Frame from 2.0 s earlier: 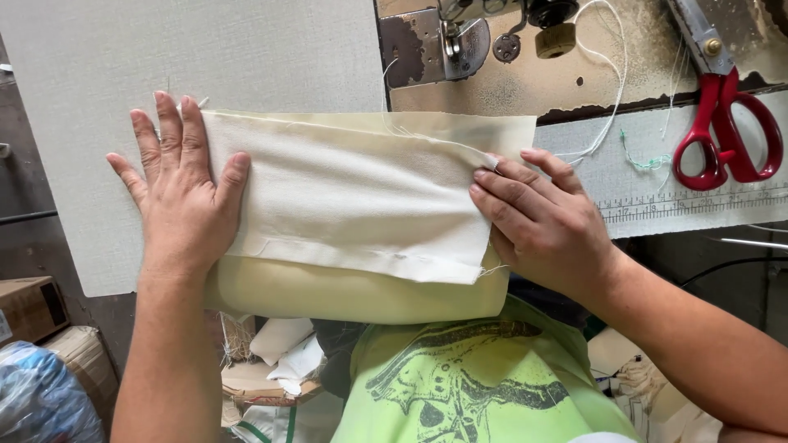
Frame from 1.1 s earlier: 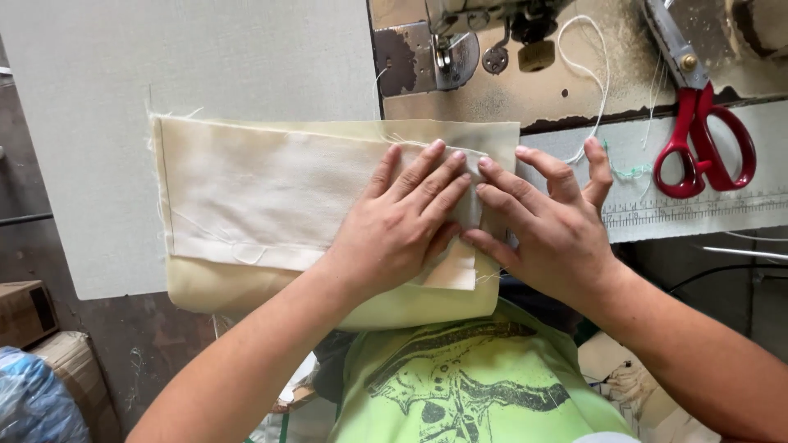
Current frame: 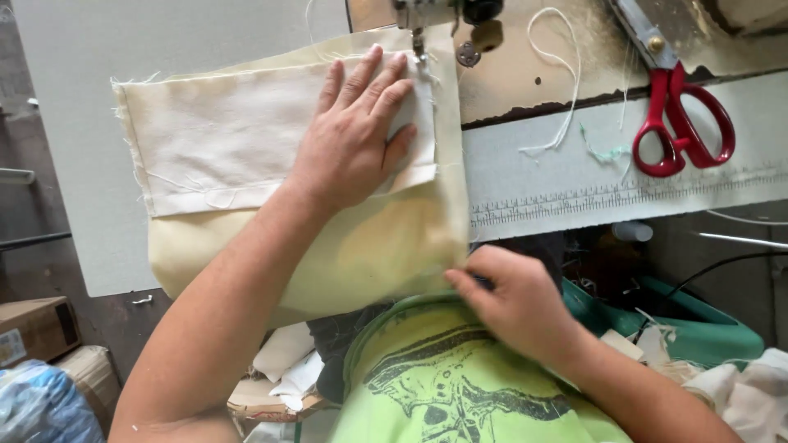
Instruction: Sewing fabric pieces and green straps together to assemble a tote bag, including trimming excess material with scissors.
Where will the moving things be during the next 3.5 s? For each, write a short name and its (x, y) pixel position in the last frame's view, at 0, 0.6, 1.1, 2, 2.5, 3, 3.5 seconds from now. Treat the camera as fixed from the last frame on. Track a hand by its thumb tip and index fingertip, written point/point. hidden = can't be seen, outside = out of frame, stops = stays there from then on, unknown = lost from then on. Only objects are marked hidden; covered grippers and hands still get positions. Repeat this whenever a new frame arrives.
cream tote bag panel with white pocket and green straps: (302, 203) (303, 210) (294, 195) (295, 193) (314, 192) (292, 193) (276, 197)
left hand: (417, 128)/(415, 82) (432, 148)/(416, 87) (429, 147)/(415, 79) (425, 204)/(424, 169) (225, 117)/(169, 72) (384, 159)/(373, 118) (426, 225)/(418, 165)
right hand: (450, 282)/(455, 280) (549, 205)/(546, 197) unknown

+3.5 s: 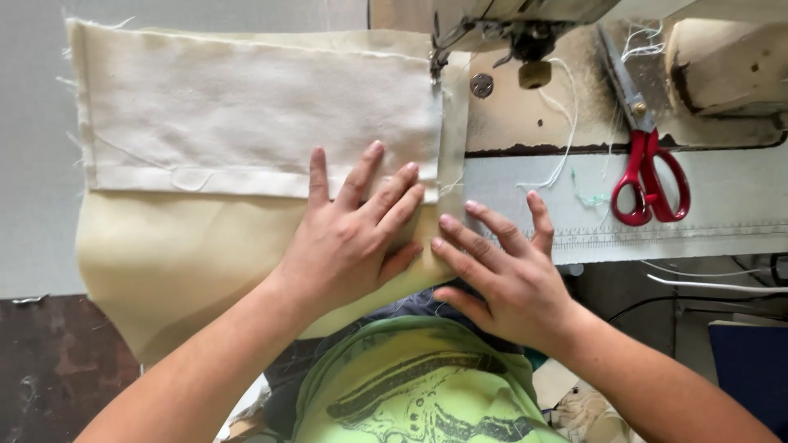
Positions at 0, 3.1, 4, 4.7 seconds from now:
cream tote bag panel with white pocket and green straps: (265, 199) (190, 143) (182, 179) (207, 191)
red-handled scissors: (644, 139) (644, 139) (547, 378) (469, 348)
left hand: (424, 246)/(423, 185) (356, 120)/(299, 21) (352, 278)/(361, 279) (369, 284)/(378, 289)
right hand: (429, 293)/(433, 245) (624, 178)/(639, 151) (558, 411)/(541, 423) (466, 395)/(489, 402)

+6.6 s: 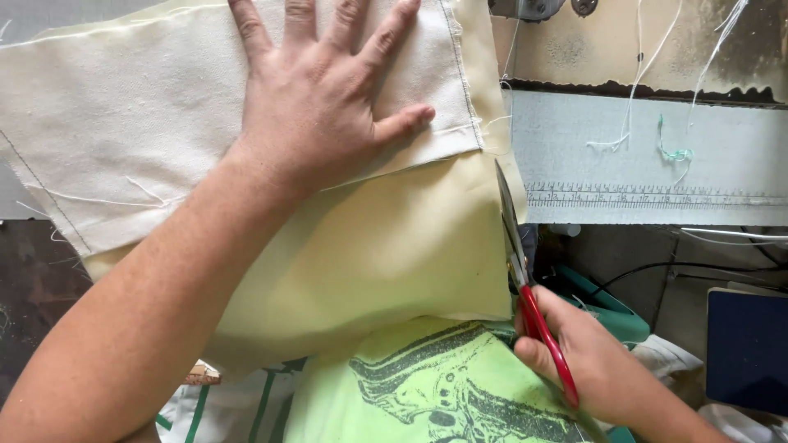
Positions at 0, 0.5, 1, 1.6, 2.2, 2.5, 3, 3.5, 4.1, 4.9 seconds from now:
cream tote bag panel with white pocket and green straps: (289, 185) (287, 196) (283, 206) (278, 204) (275, 193) (274, 200) (230, 208) (101, 102) (114, 121) (111, 103)
red-handled scissors: (526, 293) (524, 290) (517, 283) (504, 231) (493, 175) (503, 177) (546, 137) (520, 193) (488, 264) (467, 221)
left hand: (435, 110)/outside (432, 137)/(412, 17) (438, 174)/(411, 50) (438, 182)/(413, 60) (440, 181)/(411, 51) (438, 179)/(411, 50) (404, 189)/(400, 51) (297, 68)/outside (398, 184)/(331, 38) (383, 188)/(314, 27)
right hand: (510, 345)/(522, 350) (509, 338)/(512, 343) (503, 336)/(511, 337) (493, 293)/(478, 273) (484, 232)/(472, 227) (505, 238)/(483, 225) (542, 202)/(564, 215) unknown

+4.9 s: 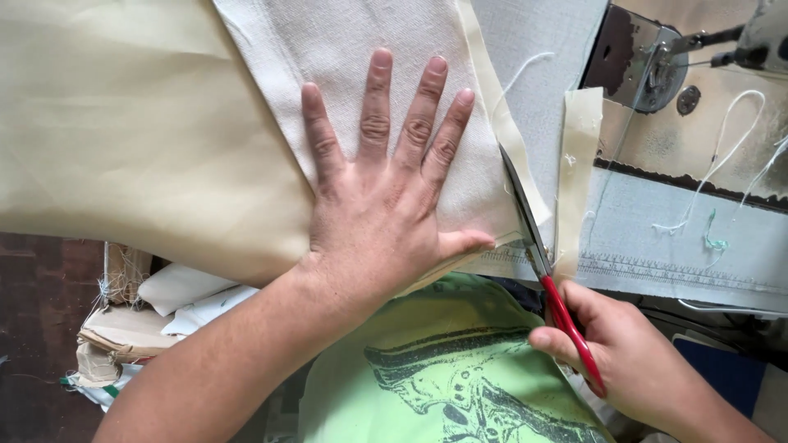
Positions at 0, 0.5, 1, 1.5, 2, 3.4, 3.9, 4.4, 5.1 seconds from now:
cream tote bag panel with white pocket and green straps: (246, 123) (234, 100) (230, 77) (228, 77) (236, 83) hidden (299, 70) (377, 85) (430, 135)
red-handled scissors: (548, 281) (549, 254) (534, 191) (522, 128) (516, 58) (772, 177) stops
left hand: (501, 252)/(472, 88) (502, 252)/(457, 79) stops
right hand: (528, 333)/(563, 340) (530, 310)/(546, 312) (510, 244)/(516, 248) (492, 184)/(510, 197) (482, 113)/(496, 143) unknown

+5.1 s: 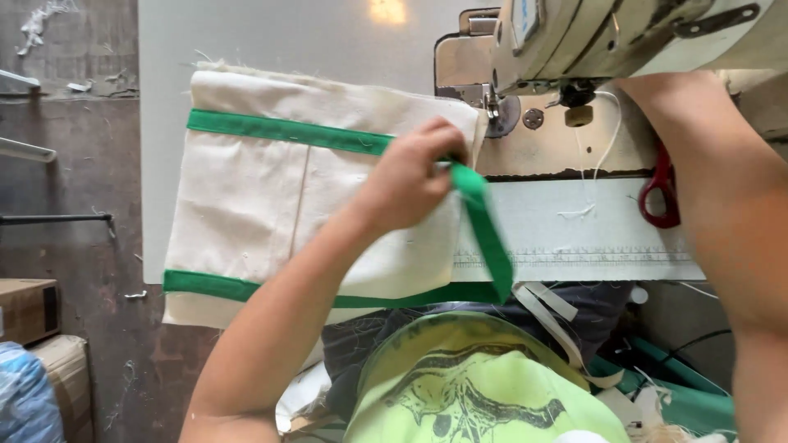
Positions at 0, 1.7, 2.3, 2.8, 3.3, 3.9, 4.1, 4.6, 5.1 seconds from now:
cream tote bag panel with white pocket and green straps: (320, 197) (366, 204) (370, 209) (380, 218) (375, 229) (359, 234) (358, 224) (359, 201) (366, 175)
left hand: (447, 170)/(462, 163) (485, 181)/(494, 124) (483, 184)/(483, 122) (375, 217)/(324, 160) unknown
right hand: (574, 100)/(594, 118) (568, 122)/(516, 103) (561, 317)/(551, 306) (508, 311)/(517, 282) (480, 320)/(477, 321) (479, 326)/(487, 337) (482, 329)/(485, 335) (488, 313)/(482, 310) (504, 278)/(504, 297)

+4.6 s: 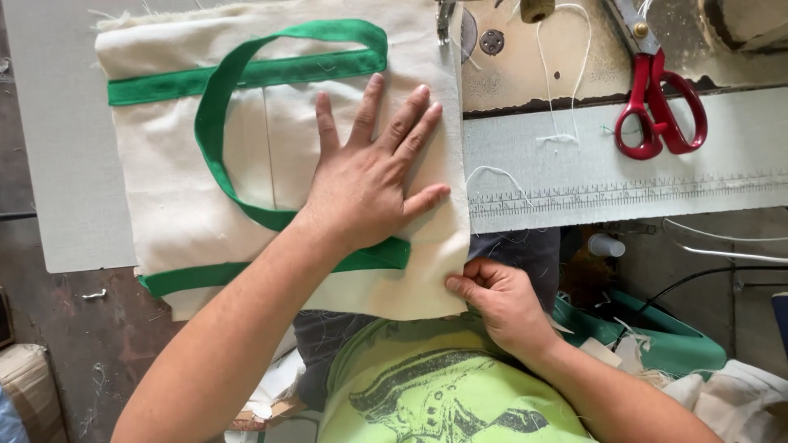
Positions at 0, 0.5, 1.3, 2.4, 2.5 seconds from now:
cream tote bag panel with white pocket and green straps: (289, 166) (294, 134) (294, 140) (278, 80) (290, 84)
left hand: (451, 190)/(439, 103) (449, 119)/(432, 42) (435, 247)/(432, 212) (449, 130)/(439, 44) (403, 107)/(383, 36)
right hand: (450, 282)/(443, 279) (463, 242)/(464, 262) (449, 243)/(459, 250) (442, 209)/(452, 178) (442, 209)/(453, 178)

